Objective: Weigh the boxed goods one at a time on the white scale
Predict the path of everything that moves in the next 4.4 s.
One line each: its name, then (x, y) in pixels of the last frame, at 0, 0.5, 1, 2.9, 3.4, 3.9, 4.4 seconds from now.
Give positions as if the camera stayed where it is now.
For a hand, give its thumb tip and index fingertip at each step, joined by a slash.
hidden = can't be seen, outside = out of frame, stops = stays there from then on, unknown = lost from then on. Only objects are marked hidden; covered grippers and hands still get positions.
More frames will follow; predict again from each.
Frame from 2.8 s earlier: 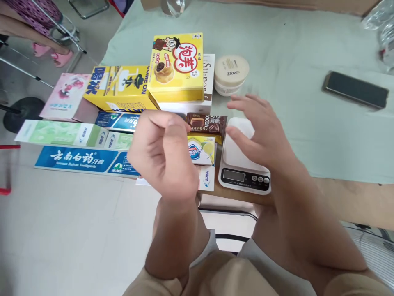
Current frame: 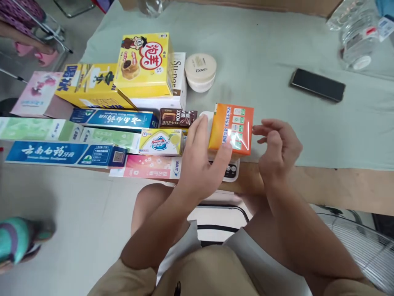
orange soap pack: (231, 129) (232, 128) (232, 128) hidden (223, 97) (222, 97) (212, 94)
right hand: (266, 133)/(255, 125) (263, 135)/(261, 119) (257, 132)/(259, 115) unknown

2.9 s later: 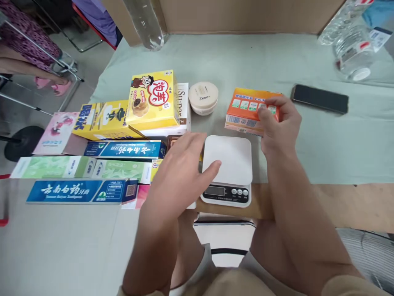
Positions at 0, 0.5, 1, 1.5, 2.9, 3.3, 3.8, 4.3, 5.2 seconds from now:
orange soap pack: hidden (229, 119) (227, 119) (218, 117) (207, 121) stops
left hand: (212, 158)/(207, 138) (213, 154)/(208, 135) (204, 155)/(202, 145) (206, 158)/(200, 141) (201, 157)/(194, 139) (154, 148)/(153, 144) (154, 158)/(154, 153) (150, 169)/(151, 159) (89, 144)/(98, 136)

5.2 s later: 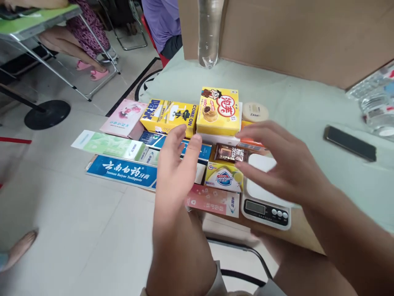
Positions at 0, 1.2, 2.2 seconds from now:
yellow cream puff box: (219, 111) (218, 103) (295, 181)
left hand: (197, 133)/(190, 128) (185, 124)/(194, 125) (309, 182)/(281, 153)
right hand: (236, 159)/(229, 140) (211, 137)/(202, 111) (308, 177)/(307, 164)

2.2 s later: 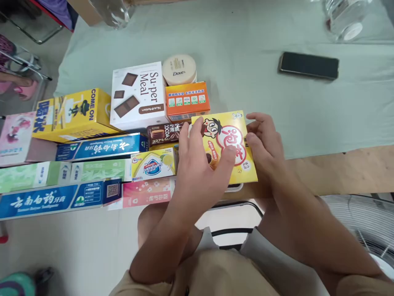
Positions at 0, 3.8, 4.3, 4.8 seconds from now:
yellow cream puff box: (225, 148) outside stops
right hand: (245, 136)/(244, 120) outside outside (217, 165)/(218, 153)

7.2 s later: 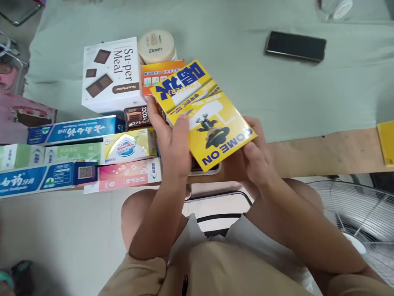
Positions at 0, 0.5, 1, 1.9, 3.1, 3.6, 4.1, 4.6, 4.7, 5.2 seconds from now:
long yellow COME ON box: (202, 115) (276, 130) (336, 128) (335, 129) (332, 132) (350, 149) stops
white Super Meal box: (112, 72) (112, 72) (112, 72) (112, 72) (112, 72) (112, 72) (112, 72) (112, 72) (112, 72) (116, 83)
left hand: (185, 113)/(160, 94) (312, 165)/(252, 127) unknown
right hand: (243, 145)/(232, 126) outside/(333, 122) outside outside outside (360, 166)/(363, 136) (228, 162)/(220, 159) (132, 111)/(95, 66) (135, 110)/(101, 69) (136, 108)/(104, 80)

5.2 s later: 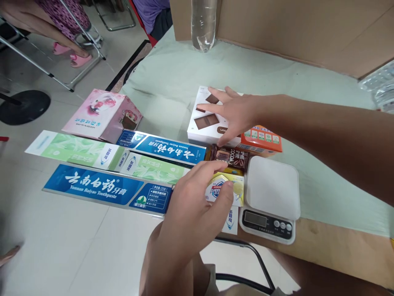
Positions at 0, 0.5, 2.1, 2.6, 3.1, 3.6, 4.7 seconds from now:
white Super Meal box: (212, 115) (216, 116) outside (325, 206) (373, 207) hidden outside
left hand: (226, 179)/(228, 168) (220, 172)/(219, 160) outside/(346, 234) (329, 231)/(282, 174) (341, 232)/(321, 178) unknown
right hand: (216, 138)/(200, 108) (212, 124)/(206, 101) (392, 291)/outside (353, 243)/(341, 213) (386, 254)/(365, 218) unknown

